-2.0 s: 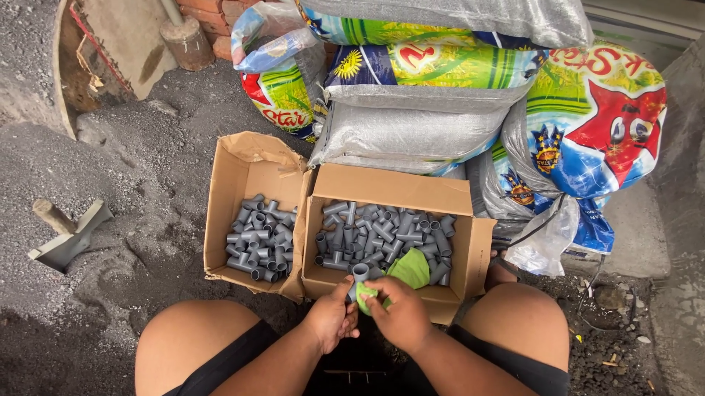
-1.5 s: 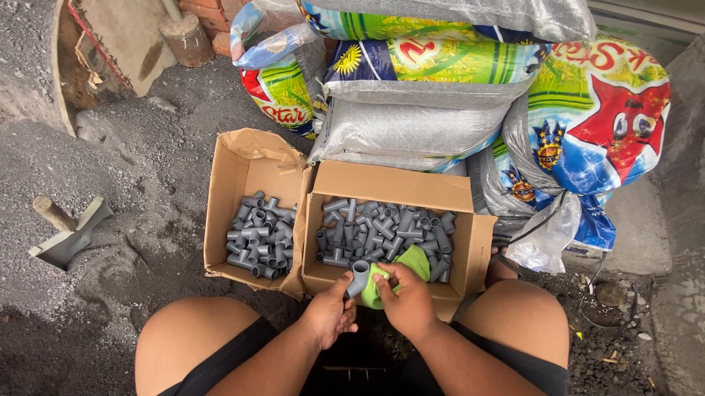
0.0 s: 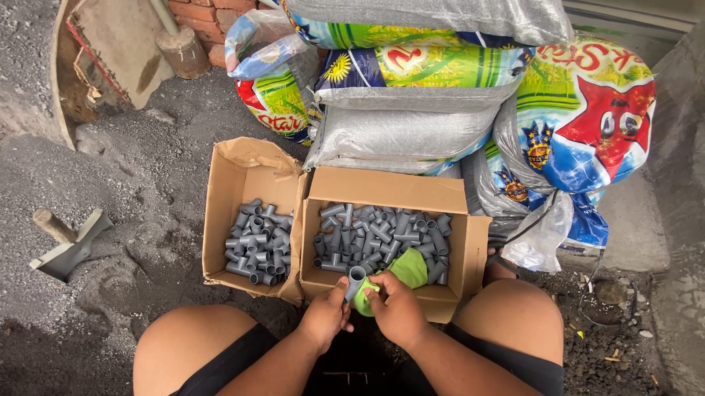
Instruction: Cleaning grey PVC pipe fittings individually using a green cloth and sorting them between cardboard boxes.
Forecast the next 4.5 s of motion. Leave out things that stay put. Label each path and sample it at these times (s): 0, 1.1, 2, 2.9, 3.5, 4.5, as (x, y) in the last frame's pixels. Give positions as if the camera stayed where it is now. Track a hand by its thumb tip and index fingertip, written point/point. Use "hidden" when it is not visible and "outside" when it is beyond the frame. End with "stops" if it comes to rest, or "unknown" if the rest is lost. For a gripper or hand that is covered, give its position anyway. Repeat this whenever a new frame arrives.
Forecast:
grey PVC tee fitting: (355, 283) (356, 285) (356, 283) (359, 287) (357, 281) (311, 263)
left hand: (345, 278)/(345, 309) (347, 280)/(347, 311) (346, 280)/(346, 312) (349, 281)/(347, 311) (346, 276)/(344, 306) (313, 279)/(308, 291)
right hand: (368, 290)/(371, 282) (373, 287)/(375, 277) (369, 290)/(372, 281) (374, 287)/(375, 275) (373, 279)/(375, 268) (391, 287)/(384, 275)

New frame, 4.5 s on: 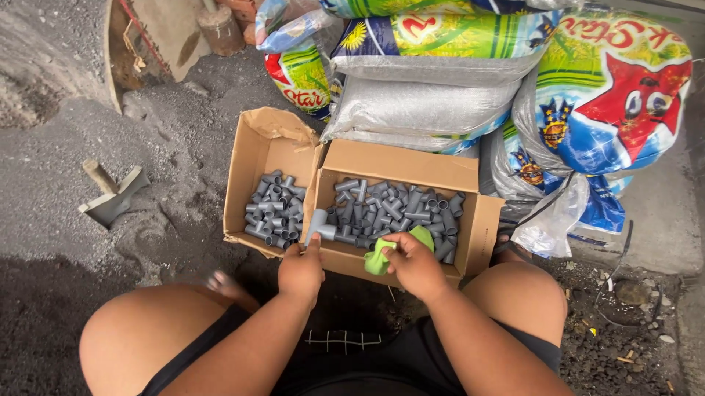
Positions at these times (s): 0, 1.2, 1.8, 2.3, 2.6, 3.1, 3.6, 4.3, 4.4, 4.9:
green cloth: (397, 249) (436, 202) (424, 205) (427, 200) (427, 196) (420, 201) (409, 228) (405, 237) (403, 235) (396, 234)
grey PVC tee fitting: (319, 229) (279, 214) stops
grey PVC tee fitting: hidden hidden hidden hidden hidden (355, 203) (365, 236) (363, 256) (371, 249) (350, 259)
left hand: (315, 237)/(312, 250) (318, 239)/(313, 241) (359, 237)/(351, 226) (362, 223)/(350, 207) (351, 226)/(344, 213) (359, 206)/(352, 199) (366, 241)/(368, 231) (371, 265)/(370, 240) (369, 270)/(370, 238) (360, 266)/(360, 248)
right hand: (388, 251)/(384, 241) (480, 172)/(484, 167) (430, 206)/(427, 201) (423, 213)/(420, 214) (424, 205)/(423, 210) (424, 199)/(423, 192) (388, 245)/(386, 227) (375, 257)/(371, 242) (365, 266)/(358, 250) (362, 253)/(359, 237)

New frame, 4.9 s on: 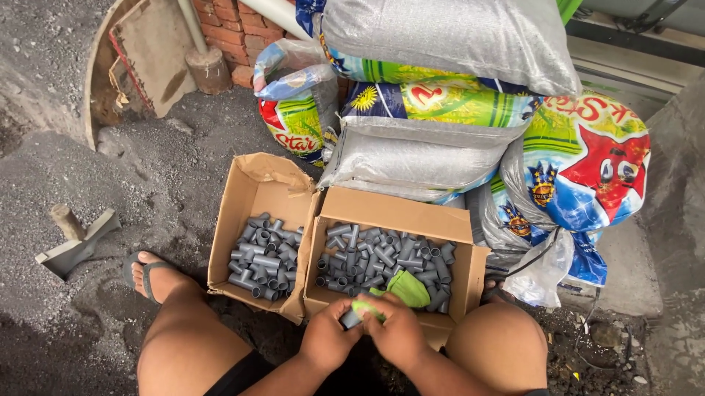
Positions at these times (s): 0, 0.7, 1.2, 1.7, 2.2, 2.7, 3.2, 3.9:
grey PVC tee fitting: (351, 318) (350, 314) (352, 310) (361, 305) (363, 299) (370, 314) (374, 300) (353, 298)
left hand: (362, 326)/(361, 306) (355, 320)/(358, 304) (351, 318)/(354, 303) (353, 314)/(359, 314) (353, 313)/(358, 318) (369, 321)/(362, 327) (373, 315)/(361, 296) (350, 292)/(346, 288)
right hand: (365, 312)/(360, 294) (364, 315)/(360, 296) (371, 307)/(367, 290) (374, 302)/(381, 312) (374, 308)/(372, 303) (381, 304)/(378, 312) (391, 289)/(384, 291) (369, 309)/(374, 302)

